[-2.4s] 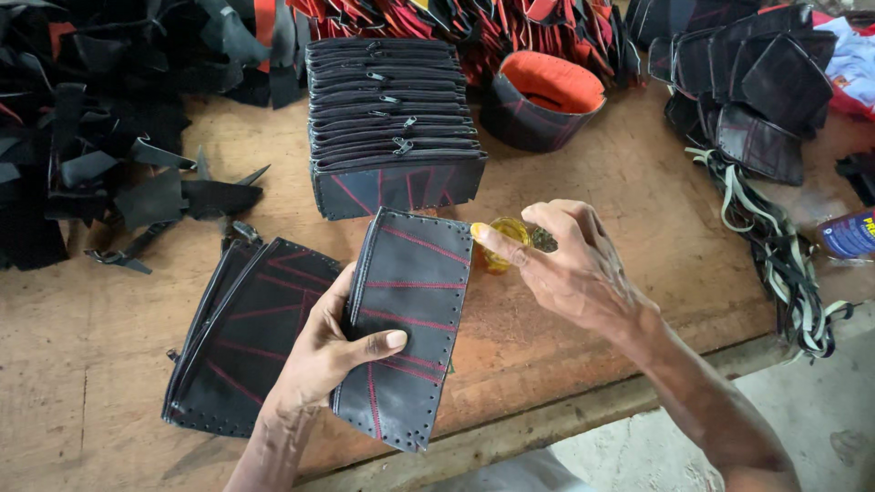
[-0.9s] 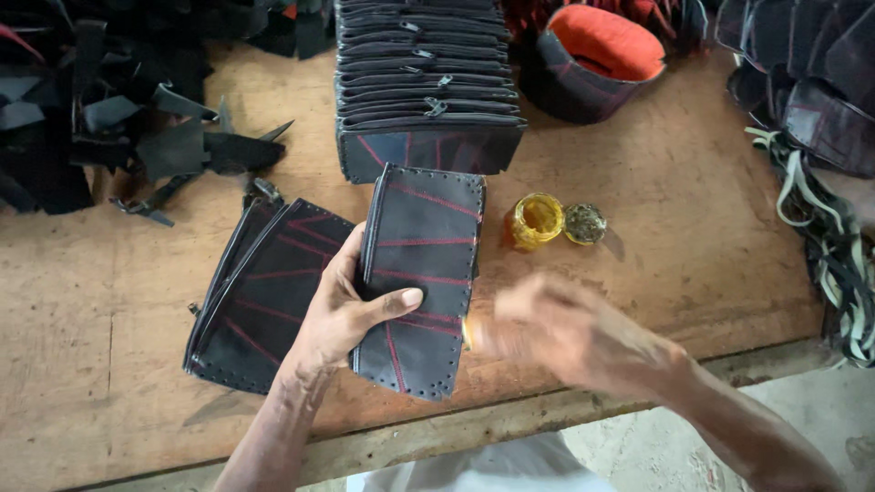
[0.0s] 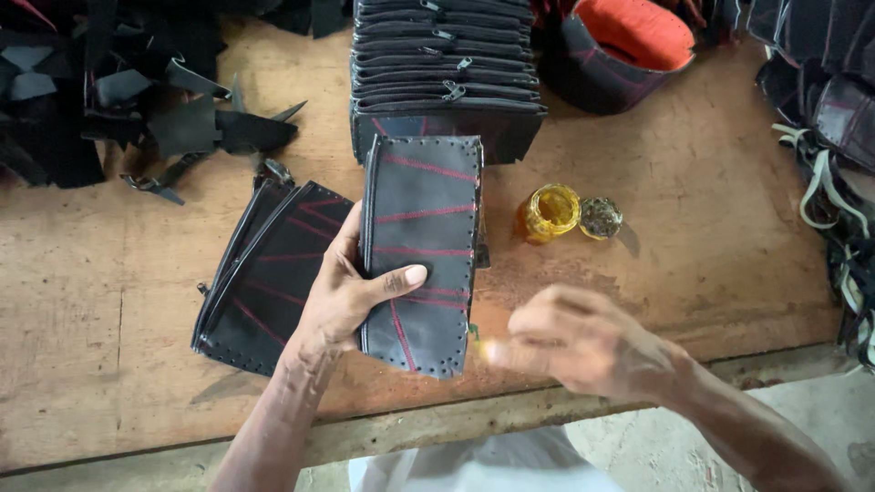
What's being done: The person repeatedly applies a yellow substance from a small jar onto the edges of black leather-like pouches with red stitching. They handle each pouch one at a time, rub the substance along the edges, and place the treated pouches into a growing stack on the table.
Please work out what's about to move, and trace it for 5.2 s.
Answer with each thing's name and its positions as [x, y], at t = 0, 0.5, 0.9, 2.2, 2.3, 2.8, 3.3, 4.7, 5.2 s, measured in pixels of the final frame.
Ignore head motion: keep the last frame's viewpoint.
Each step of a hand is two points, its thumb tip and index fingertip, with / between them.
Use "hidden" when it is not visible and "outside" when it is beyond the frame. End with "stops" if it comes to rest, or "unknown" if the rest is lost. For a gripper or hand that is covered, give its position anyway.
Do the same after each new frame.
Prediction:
black zippered pouch with red stitching: [421, 254] [412, 247] [405, 239] [377, 208] [406, 237] [420, 308] [441, 318] [429, 313] [421, 300]
left hand: [425, 275]/[407, 201] [419, 280]/[392, 182] [414, 271]/[385, 180] [367, 247]/[367, 194] [376, 255]/[362, 227] [426, 328]/[405, 301] [436, 353]/[421, 321] [428, 348]/[413, 315] [418, 337]/[404, 302]
right hand: [518, 352]/[474, 339] [515, 312]/[477, 307] [527, 305]/[476, 296] [598, 277]/[585, 216] [589, 275]/[574, 221] [594, 263]/[583, 220] [549, 352]/[565, 228] [528, 396]/[503, 342] [507, 366]/[482, 305]

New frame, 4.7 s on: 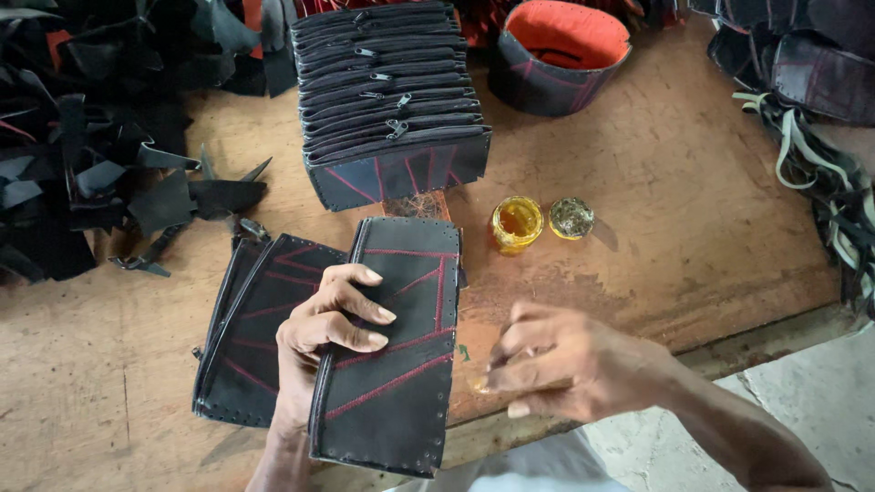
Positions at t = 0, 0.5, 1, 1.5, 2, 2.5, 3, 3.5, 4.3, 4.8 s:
black zippered pouch with red stitching: [391, 344] [383, 332] [376, 319] [365, 313] [377, 315] [364, 309] [353, 298] [334, 312] [289, 277] [297, 319]
left hand: [393, 379]/[376, 348] [384, 369]/[367, 337] [378, 355]/[362, 325] [371, 347]/[352, 319] [382, 358]/[373, 319] [371, 350]/[361, 317] [363, 342]/[349, 306] [335, 332]/[329, 310] [334, 316]/[303, 271] [350, 325]/[322, 300]
right hand: [510, 408]/[467, 361] [488, 379]/[447, 326] [476, 338]/[439, 299] [476, 355]/[445, 306] [529, 272]/[525, 230] [482, 418]/[438, 317] [460, 382]/[423, 335] [480, 368]/[458, 321] [546, 284]/[532, 243] [476, 384]/[477, 263]

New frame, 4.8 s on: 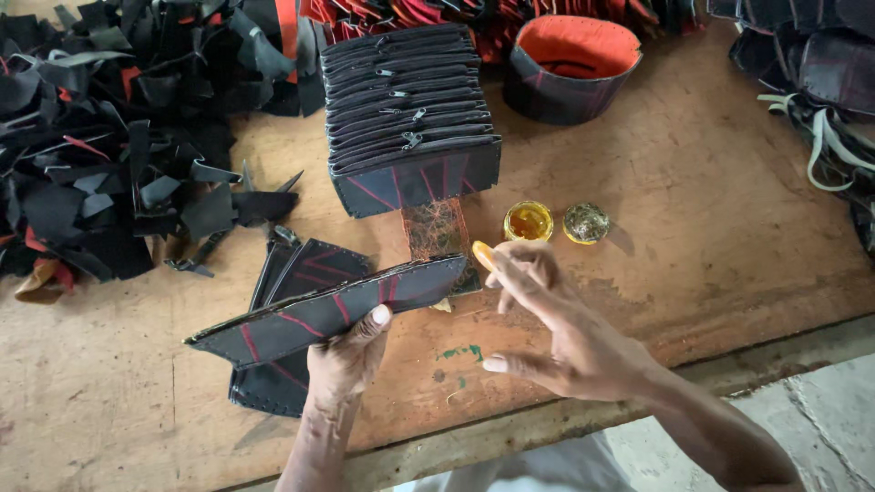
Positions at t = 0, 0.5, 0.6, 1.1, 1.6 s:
black zippered pouch with red stitching: [332, 309] [339, 314] [346, 321] [348, 329] [383, 362]
left hand: [379, 316]/[355, 292] [384, 315]/[367, 295] [389, 315]/[376, 294] [392, 322]/[385, 293] [406, 357]/[404, 315]
right hand: [490, 371]/[490, 255] [491, 315]/[468, 252] [517, 276]/[479, 244] [475, 348]/[469, 244] [531, 337]/[457, 252]

